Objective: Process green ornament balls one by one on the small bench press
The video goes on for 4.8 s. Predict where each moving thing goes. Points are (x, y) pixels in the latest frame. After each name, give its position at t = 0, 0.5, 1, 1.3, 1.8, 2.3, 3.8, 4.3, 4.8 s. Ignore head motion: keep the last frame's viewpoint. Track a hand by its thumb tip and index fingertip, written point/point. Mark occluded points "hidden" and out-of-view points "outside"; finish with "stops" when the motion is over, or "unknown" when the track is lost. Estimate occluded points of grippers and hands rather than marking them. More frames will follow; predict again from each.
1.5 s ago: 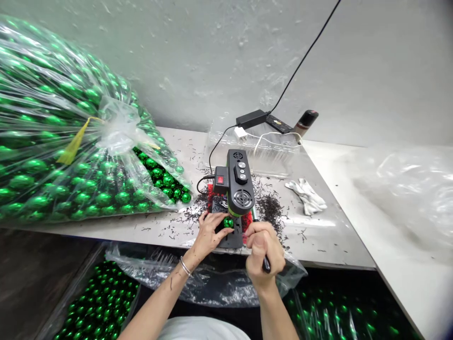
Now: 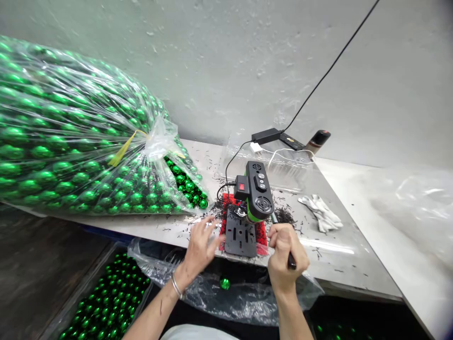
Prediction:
shiny green ornament ball: hidden (206, 202) (228, 227) (229, 224) (240, 233) (242, 231) hidden hidden hidden
shiny green ornament ball: hidden hidden hidden hidden hidden hidden hidden (209, 205) (228, 225)
black-handled press lever: (291, 261) (289, 262) (288, 264) (291, 261) (291, 262) (274, 269) (292, 262) stops
left hand: (220, 236)/(219, 220) (210, 205)/(210, 197) (228, 220)/(226, 220) (233, 223)/(229, 218) (241, 236)/(240, 225) (245, 236)/(242, 225) (197, 194)/(198, 189) (208, 201)/(209, 198) (232, 224)/(229, 216)
right hand: (280, 233)/(270, 249) (279, 234)/(270, 250) (278, 236)/(269, 251) (281, 232)/(272, 249) (281, 232)/(271, 246) (270, 250)/(260, 257) (280, 232)/(271, 248) (278, 234)/(271, 250) (278, 235)/(270, 250)

